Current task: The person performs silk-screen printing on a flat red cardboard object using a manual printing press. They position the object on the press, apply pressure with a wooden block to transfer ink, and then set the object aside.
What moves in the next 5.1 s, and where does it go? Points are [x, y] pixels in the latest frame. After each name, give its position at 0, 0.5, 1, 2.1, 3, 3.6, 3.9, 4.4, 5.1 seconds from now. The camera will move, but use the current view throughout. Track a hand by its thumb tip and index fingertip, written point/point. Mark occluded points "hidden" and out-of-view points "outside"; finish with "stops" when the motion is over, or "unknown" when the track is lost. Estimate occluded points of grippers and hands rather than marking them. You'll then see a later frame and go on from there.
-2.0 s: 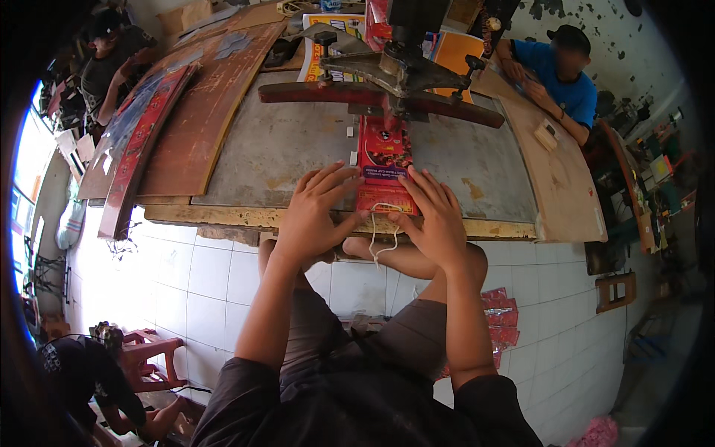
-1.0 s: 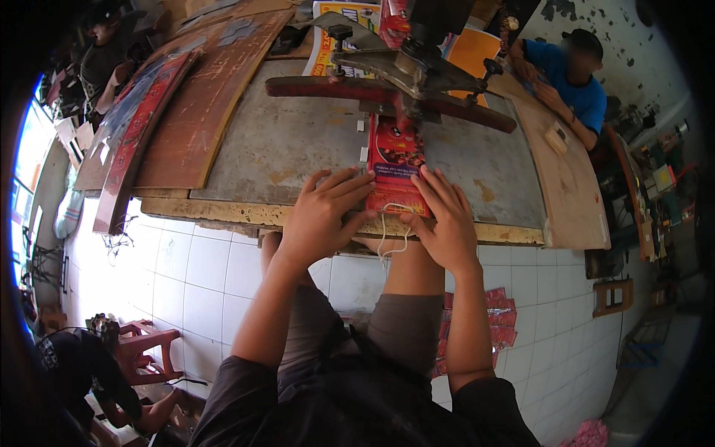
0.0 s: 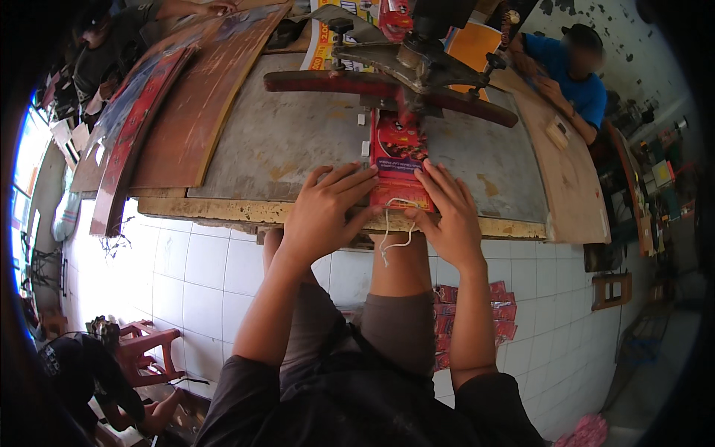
red printed cardboard strip with string: [399, 145] [398, 149] [402, 148] [404, 146] [398, 145] [402, 147] [394, 145] [396, 127] [392, 119]
small wooden block: [556, 131] [556, 131] [556, 131] [556, 131] [555, 132] [560, 138] [542, 155] [418, 195] [401, 147]
left hand: [375, 211]/[375, 178] [370, 210]/[371, 179] [365, 209]/[369, 178] [386, 237]/[393, 192] [399, 240]/[416, 202] [403, 231]/[425, 199] [402, 231]/[422, 197] [405, 232]/[414, 202] [407, 231]/[424, 200]
right hand: [405, 214]/[420, 171] [401, 213]/[418, 172] [399, 213]/[417, 172] [530, 156]/[546, 142] [545, 141]/[555, 130] [555, 146]/[561, 134] [541, 168]/[546, 152] [430, 238]/[428, 205] [408, 171]/[399, 144]

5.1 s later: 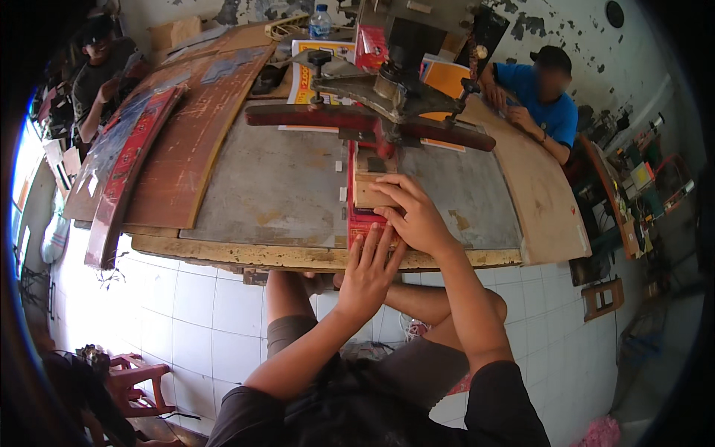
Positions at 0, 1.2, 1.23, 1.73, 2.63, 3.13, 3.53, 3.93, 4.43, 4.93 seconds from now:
red printed cardboard strip with string: [368, 163] [368, 213] [369, 213] [366, 210] [379, 208] [381, 206] [380, 207] [376, 207] stops
small wooden block: [377, 190] [364, 181] [365, 181] [367, 182] [381, 181] [382, 180] [381, 181] stops
left hand: [387, 268]/[401, 238] [394, 273]/[405, 242] [394, 273]/[406, 242] [399, 280]/[404, 243] [338, 208]/[342, 176] [339, 210]/[344, 176] [341, 210]/[345, 175] stops
right hand: [384, 211]/[374, 187] [385, 211]/[383, 190] [385, 210]/[383, 190] [389, 207]/[389, 187] [399, 208]/[398, 179] [396, 209]/[401, 178] [399, 209]/[401, 177] [406, 209]/[403, 177] stops

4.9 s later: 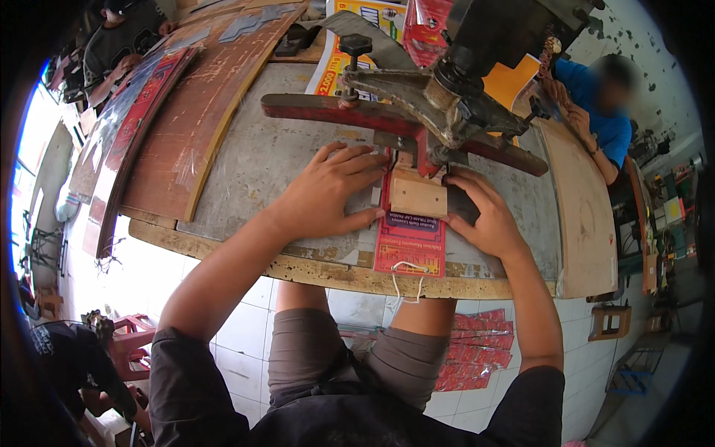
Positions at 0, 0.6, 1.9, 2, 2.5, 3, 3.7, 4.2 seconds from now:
red printed cardboard strip with string: [412, 223] [431, 213] stops
small wooden block: [418, 192] [421, 194] [439, 268] [491, 273] [588, 191] [586, 185] stops
left hand: [376, 214]/[383, 172] [378, 214]/[388, 184] [342, 280]/[347, 243] [293, 286]/[289, 256] [265, 259]/[230, 239] [262, 251]/[220, 242] stops
right hand: [445, 218]/[452, 180] [434, 226]/[447, 188] [443, 291]/[459, 247] [482, 291]/[501, 256] [575, 196]/[587, 197] [576, 194]/[585, 188] stops

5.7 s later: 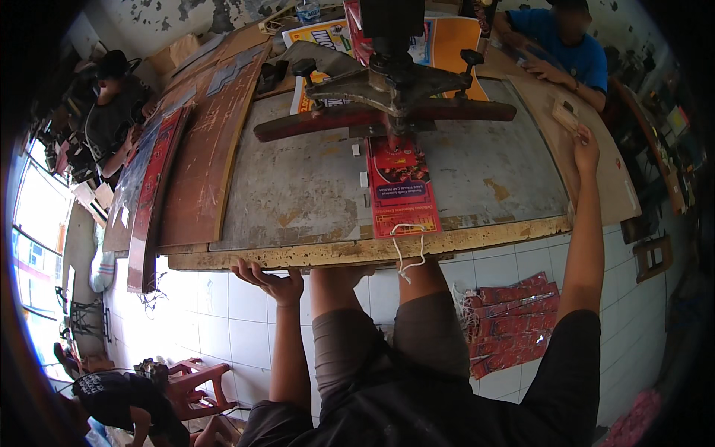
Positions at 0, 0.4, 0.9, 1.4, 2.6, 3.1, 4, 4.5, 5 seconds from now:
red printed cardboard strip with string: [400, 173] [400, 173] [389, 174] [388, 158] [628, 359] [587, 320] [529, 324] stops
left hand: [290, 259]/[250, 261] [290, 261]/[257, 254] [290, 261]/[262, 249] [290, 263]/[264, 246] [283, 266]/[257, 253] [245, 277]/[233, 260] [143, 253]/[139, 250] [138, 254]/[133, 251] [140, 250]/[131, 244]
right hand: [575, 134]/[578, 124] [580, 128]/[582, 121] [410, 227]/[410, 196] [404, 229]/[407, 194] unknown

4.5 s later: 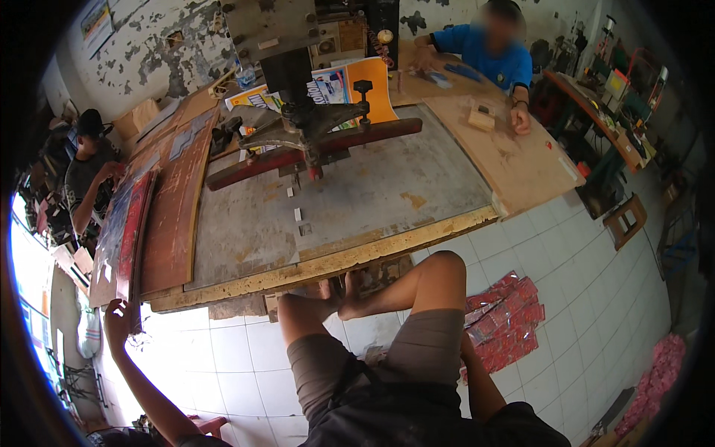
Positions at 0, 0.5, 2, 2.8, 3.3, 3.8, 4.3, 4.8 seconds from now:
red printed cardboard strip with string: [134, 231] [137, 227] [135, 239] [167, 334] [222, 426] [445, 287] [372, 272] [364, 281]
left hand: [126, 302]/[120, 300] [127, 300]/[118, 295] [133, 307]/[108, 287] unknown
right hand: [447, 337]/[448, 327] [449, 334]/[450, 319] [456, 328]/[458, 319] [497, 285]/[509, 263] [369, 395]/[361, 376] [487, 362]/[486, 329] [405, 344]/[409, 299] [407, 357]/[408, 313]

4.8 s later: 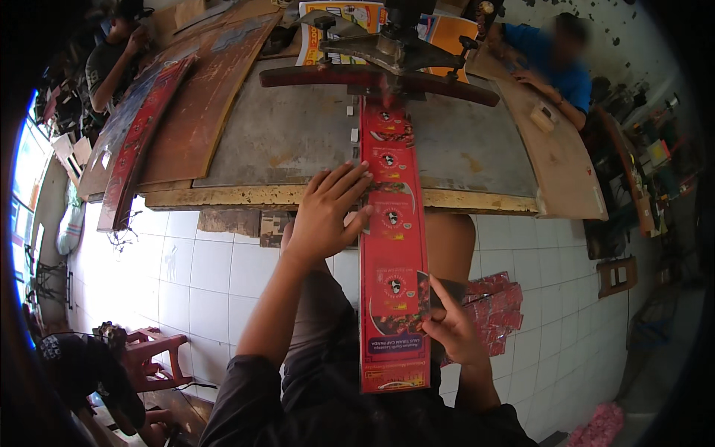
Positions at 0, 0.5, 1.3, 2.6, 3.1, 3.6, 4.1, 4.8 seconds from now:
left hand: [367, 209]/[367, 177] [364, 209]/[368, 176] [362, 211]/[367, 175] [360, 212]/[367, 172] [359, 211]/[367, 172] [359, 213]/[368, 172] [361, 211]/[368, 172] [347, 221]/[366, 182]
right hand: [423, 320]/[431, 274] [424, 187]/[429, 161] [417, 182]/[420, 155] stops

